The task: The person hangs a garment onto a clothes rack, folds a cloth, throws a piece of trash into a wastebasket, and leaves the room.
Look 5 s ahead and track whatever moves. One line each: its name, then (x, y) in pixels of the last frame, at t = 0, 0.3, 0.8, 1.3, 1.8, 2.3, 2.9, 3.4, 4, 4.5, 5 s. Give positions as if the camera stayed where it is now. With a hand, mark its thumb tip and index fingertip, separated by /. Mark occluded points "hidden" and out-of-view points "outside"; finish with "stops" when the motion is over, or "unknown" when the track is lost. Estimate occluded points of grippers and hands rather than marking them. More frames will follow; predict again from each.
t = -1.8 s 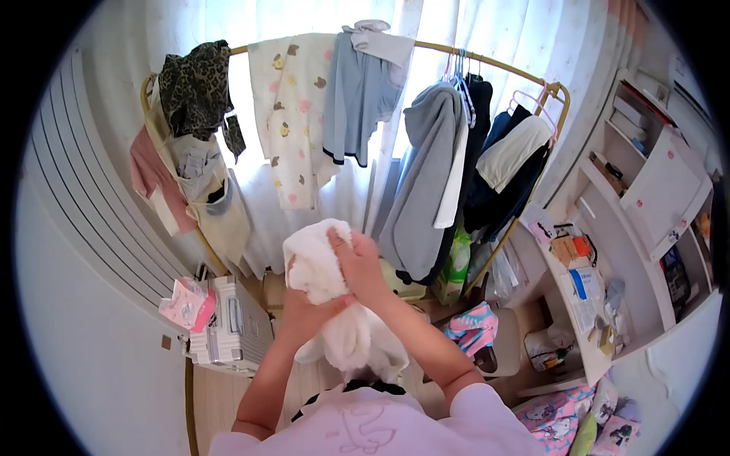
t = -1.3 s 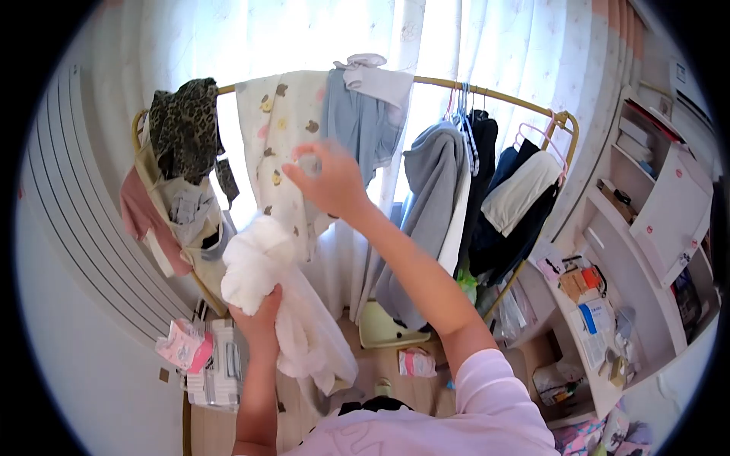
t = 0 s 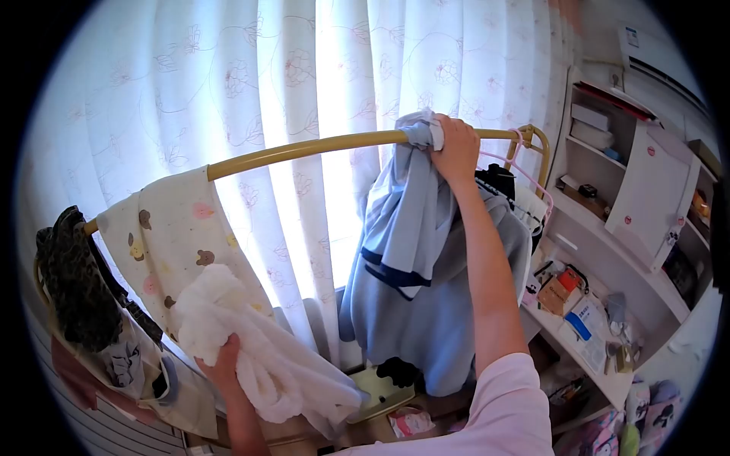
cream fluffy towel wrap: (260, 348) (251, 354) (238, 355) (218, 369) (159, 411) (151, 422) (233, 365) (309, 382) (319, 369) (314, 389) (290, 395)
blue-gray garment with navy trim: (408, 211) (450, 201) (460, 201) (446, 220) stops
small pale gray garment: (431, 129) (473, 130) (481, 132) (481, 139) stops
cream cartoon-print cloth: (177, 245) (177, 245) (177, 245) (177, 245) (169, 289) (142, 296) stops
gray hoodie: (416, 302) (444, 291) (457, 286) (470, 281) stops
left hand: (231, 329)/(205, 319) (221, 339)/(195, 326) (217, 346)/(192, 336) (208, 361)/(188, 353) (161, 412)/(144, 402) (137, 409)/(127, 399) (169, 329)/(160, 318) (273, 350)/(265, 326) (233, 308)/(238, 298) (226, 333)/(239, 326) (223, 342)/(219, 330)
right hand: (435, 143)/(437, 118) (474, 141)/(480, 118) (484, 145)/(491, 121) (285, 195)/(266, 155) (108, 237)/(99, 219) (136, 357)/(122, 318) (265, 326)/(269, 316) (252, 324)/(261, 316) (426, 316)/(423, 310) (421, 350)/(412, 339) (368, 359)/(356, 330)

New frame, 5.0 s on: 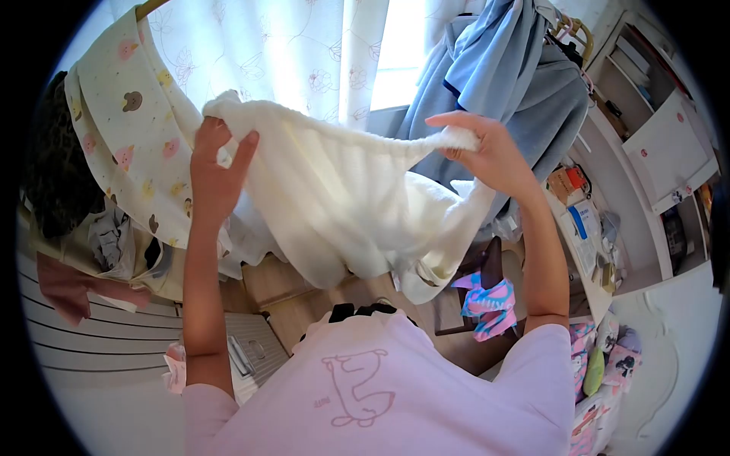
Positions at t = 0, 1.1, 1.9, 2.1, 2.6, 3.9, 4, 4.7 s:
cream fluffy towel wrap: (342, 199) (317, 289) (333, 267) (350, 240) (376, 258) (564, 161) (565, 158) (561, 149)
blue patterned hangers: hidden hidden hidden hidden hidden (589, 71) (590, 74) (565, 52)
left hand: (251, 136)/(245, 123) (265, 212)/(295, 158) (290, 207)/(296, 184) (226, 166)/(232, 176) (254, 137)/(273, 136) (553, 118)/(546, 115) stops
right hand: (445, 151)/(434, 115) (335, 213)/(318, 221) (368, 211)/(355, 187) (489, 181)/(489, 171) (516, 252)/(497, 231) (601, 104)/(604, 100) (596, 106)/(602, 100) (574, 65)/(570, 68)

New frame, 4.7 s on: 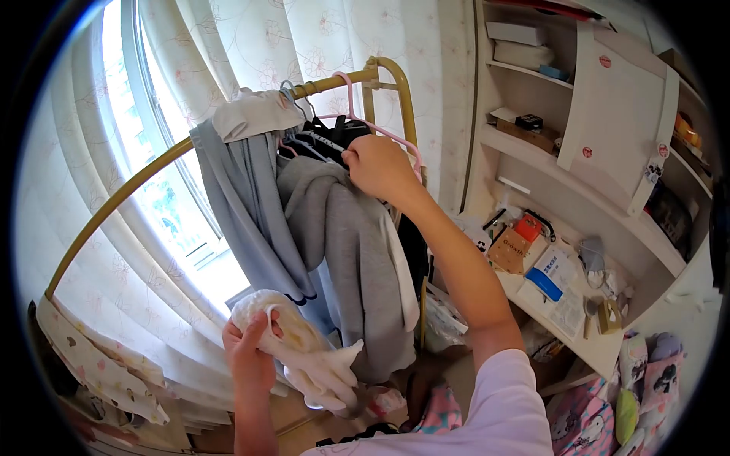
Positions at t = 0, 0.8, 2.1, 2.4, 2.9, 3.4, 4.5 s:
cream fluffy towel wrap: (302, 348) (324, 342) (282, 356) (283, 361) (270, 360) (182, 400) (134, 411)
gray hoodie: (354, 262) (354, 262) (288, 278) (287, 279) (127, 422) stops
blue patterned hangers: (325, 146) (324, 189) (322, 183) (324, 181) (313, 170) stops
left hand: (258, 311)/(262, 304) (305, 285)/(286, 268) (254, 279)/(230, 268) (254, 280)/(231, 269) (253, 303)/(231, 278) (138, 379)/(139, 344) (70, 358)/(70, 353)
right hand: (347, 155)/(353, 160) (318, 207)/(318, 206) (323, 177)/(315, 187) (333, 187)/(325, 193) (279, 326)/(273, 288) (193, 374)/(192, 352) (203, 366)/(227, 359)

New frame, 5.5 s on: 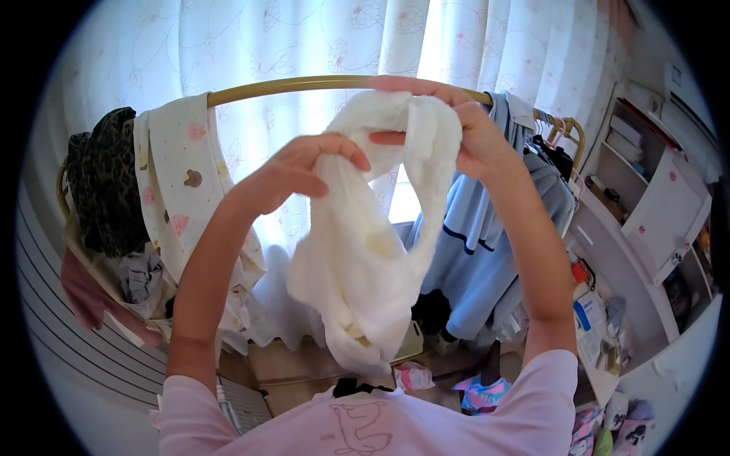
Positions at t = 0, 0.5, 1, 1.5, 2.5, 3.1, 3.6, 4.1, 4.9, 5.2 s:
cream fluffy towel wrap: (365, 239) (367, 258) (383, 234) (339, 159) (349, 160) (344, 194) (339, 169) (304, 179) (306, 183) (318, 190)
left hand: (326, 191)/(364, 164) (391, 143)/(352, 88) (287, 248)/(285, 231) (322, 27)/(302, 19) (265, 144)/(268, 131) (240, 62)/(235, 69) (181, 93)/(184, 96) (180, 96)/(183, 98) (158, 109)/(166, 99) (183, 105)/(189, 97)
right hand: (422, 92)/(379, 84) (380, 136)/(388, 113) (498, 113)/(506, 85) (443, 57)/(450, 53) (399, 179)/(402, 175) (454, 75)/(468, 86) (478, 87)/(485, 99) (374, 82)/(379, 74) (422, 70)/(424, 60) (333, 89)/(334, 72)

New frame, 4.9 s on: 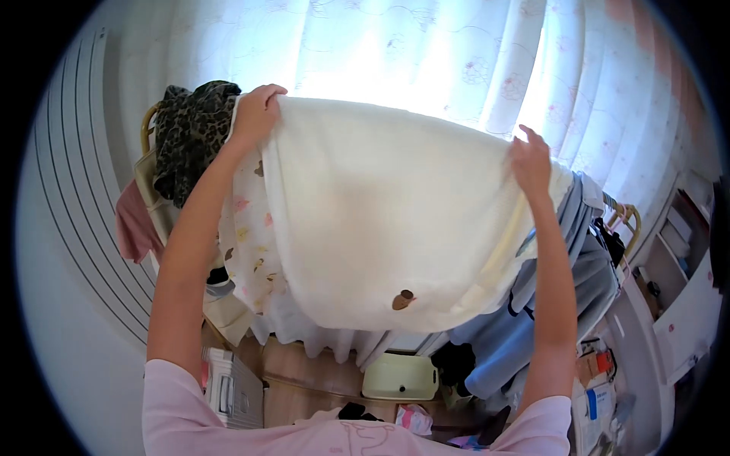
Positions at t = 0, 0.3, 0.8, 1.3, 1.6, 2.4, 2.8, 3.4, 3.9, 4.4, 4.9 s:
cream fluffy towel wrap: (394, 211) (402, 221) (415, 220) (384, 213) (391, 212) (383, 191) (364, 206) (331, 206) (355, 214) (363, 209) (397, 221)
cream cartoon-print cloth: (251, 228) (251, 228) (251, 228) (261, 206) (258, 204) (179, 162) (172, 158) stops
left hand: (273, 96)/(282, 90) (297, 102)/(303, 97) (384, 135)/(386, 109) (263, 135)/(238, 118) (263, 130)/(260, 125) (183, 83)/(175, 71) (268, 118)/(268, 95) (253, 87)/(260, 87) (265, 106)/(254, 96) (238, 75)/(238, 84) (253, 98)/(252, 99)
right hand: (516, 137)/(519, 128) (438, 134)/(442, 118) (450, 116)/(445, 118) (414, 120)/(411, 114) (295, 109)/(300, 92) (288, 113)/(299, 89) (291, 115)/(300, 95) (241, 77)/(251, 81) (285, 111)/(294, 102) (288, 112)/(294, 104) (307, 144)/(311, 113)

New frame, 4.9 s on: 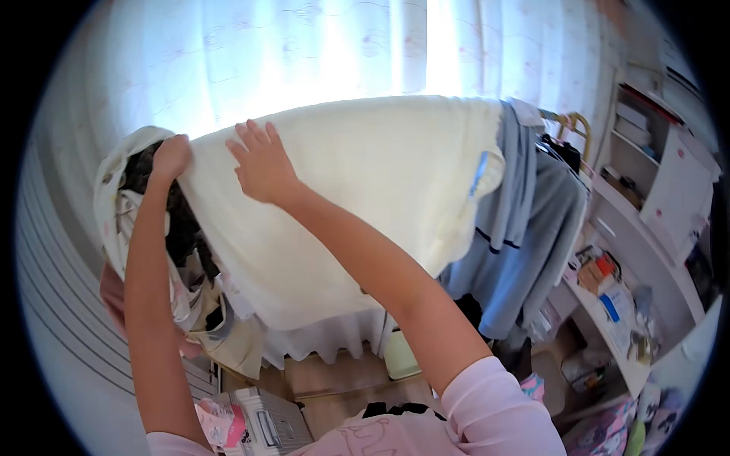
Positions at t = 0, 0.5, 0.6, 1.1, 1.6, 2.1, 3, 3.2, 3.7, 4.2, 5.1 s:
cream fluffy towel wrap: (348, 205) (360, 200) (359, 198) (377, 194) (390, 189) (384, 194) (375, 194) (371, 200) (351, 206) (351, 214) (344, 269)
blue-gray garment with navy trim: (508, 182) (508, 182) (508, 182) (519, 173) (556, 180) (573, 173) stops
small pale gray garment: (526, 113) (526, 113) (526, 113) (526, 104) (533, 102) (541, 101) (541, 101) (541, 101) hidden hidden hidden
left hand: (182, 145)/(182, 146) (333, 153)/(350, 134) (379, 151)/(399, 133) (468, 111)/(458, 97) (468, 110)/(458, 96) (468, 114)/(459, 96) (438, 198)/(451, 186) (388, 227)/(394, 212) (244, 270)/(230, 266) (260, 273)/(256, 268) (345, 401)/(345, 401)
right hand: (242, 168)/(236, 139) (478, 139)/(478, 128) (500, 125)/(500, 110) (534, 107)/(533, 101) (579, 114)/(578, 105) (496, 110)/(499, 127) (544, 123)/(538, 124) (515, 144)/(511, 144) (471, 245)/(486, 228) (368, 327)/(367, 304) (465, 392)/(470, 384)

